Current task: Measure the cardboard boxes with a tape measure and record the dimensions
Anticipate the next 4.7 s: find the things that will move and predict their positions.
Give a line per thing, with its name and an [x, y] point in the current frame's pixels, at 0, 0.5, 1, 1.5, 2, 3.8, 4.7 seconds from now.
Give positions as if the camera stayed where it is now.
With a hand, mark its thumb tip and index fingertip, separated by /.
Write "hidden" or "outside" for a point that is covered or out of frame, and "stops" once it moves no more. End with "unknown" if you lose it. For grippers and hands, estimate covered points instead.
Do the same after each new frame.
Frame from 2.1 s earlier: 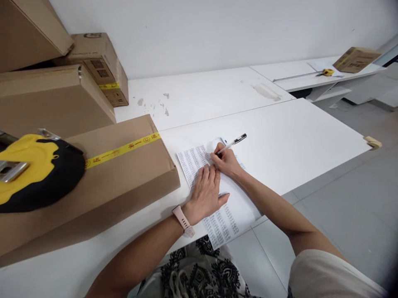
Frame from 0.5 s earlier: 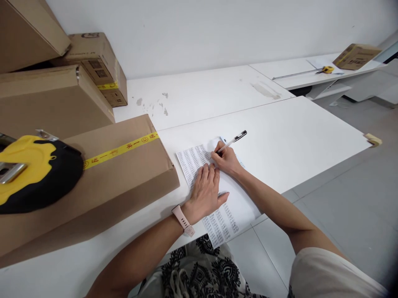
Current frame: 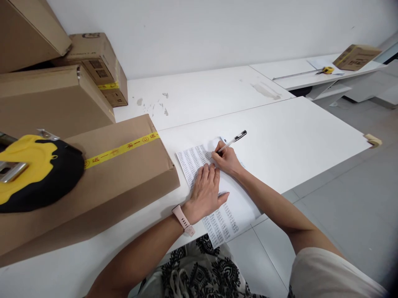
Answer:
yellow and black tape measure: [37, 172] [37, 172] [55, 162] outside [92, 285] hidden outside
black and clear pen: [231, 142] [223, 163] [210, 183] stops
left hand: [229, 192]/[218, 168] [229, 193]/[224, 174] [77, 181]/outside unknown
right hand: [213, 154]/[217, 154] [216, 148]/[210, 146] [214, 149]/[207, 143] [201, 207]/[188, 205] [182, 249]/[179, 236] [158, 139]/[152, 142] [160, 136]/[147, 143]

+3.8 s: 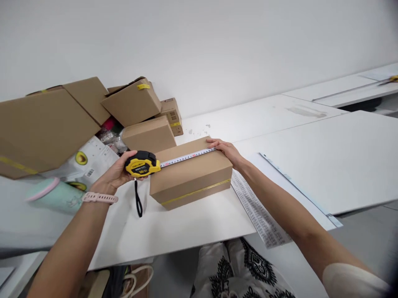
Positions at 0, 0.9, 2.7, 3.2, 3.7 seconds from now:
yellow and black tape measure: hidden [119, 178] [230, 260] hidden hidden
right hand: [215, 147]/[211, 149] [216, 146]/[208, 150] [187, 145]/[186, 145] [186, 146]/[186, 147] [229, 151]/[223, 147]

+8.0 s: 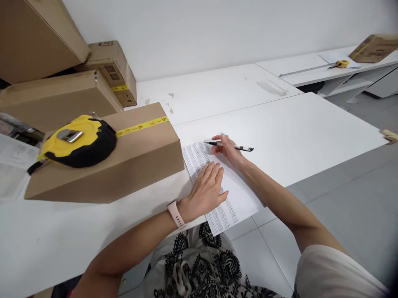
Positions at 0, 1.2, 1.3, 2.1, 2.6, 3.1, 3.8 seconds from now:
black and clear pen: [230, 147] [232, 140] stops
right hand: [219, 136]/[214, 142] [212, 150]/[217, 152] [211, 150]/[217, 152] [212, 150]/[218, 151] stops

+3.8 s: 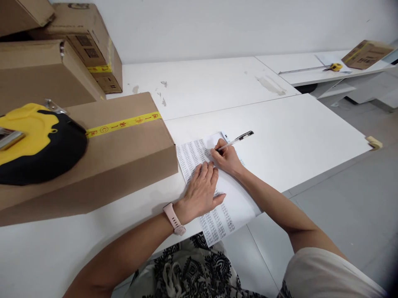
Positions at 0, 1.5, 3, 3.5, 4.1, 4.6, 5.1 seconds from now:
yellow and black tape measure: [39, 143] [39, 143] [39, 143] [53, 133] outside [21, 294] outside
cardboard box with yellow tape stripe: [98, 157] [98, 157] [98, 157] [98, 157] [98, 157] [98, 157] [104, 168]
black and clear pen: [234, 142] [235, 140] [213, 183] stops
left hand: [225, 194]/[216, 168] [225, 193]/[216, 169] [11, 217]/outside [75, 163]/outside unknown
right hand: [212, 151]/[217, 153] [213, 151]/[218, 152] [219, 136]/[222, 120] [153, 150]/[153, 115] unknown

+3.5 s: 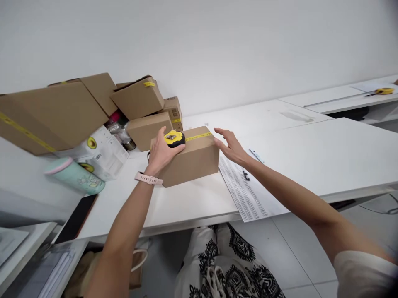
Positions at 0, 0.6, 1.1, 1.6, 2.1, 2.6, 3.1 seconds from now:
yellow and black tape measure: [174, 139] [183, 184] [155, 199] [147, 183] [139, 169] [136, 170] [117, 178]
cardboard box with yellow tape stripe: [188, 156] [188, 156] [188, 156] [187, 155] [194, 168] stops
left hand: [184, 146]/[165, 127] [178, 190]/[181, 166] [155, 210]/[151, 180] [141, 182]/[153, 167] [133, 156]/[143, 163] [129, 157]/[141, 163] [111, 167]/[128, 168]
right hand: [214, 140]/[212, 130] [198, 164]/[199, 171] [232, 159]/[233, 160] [223, 151]/[225, 153] [217, 141]/[222, 146] [216, 140]/[211, 136] [211, 143]/[205, 142]

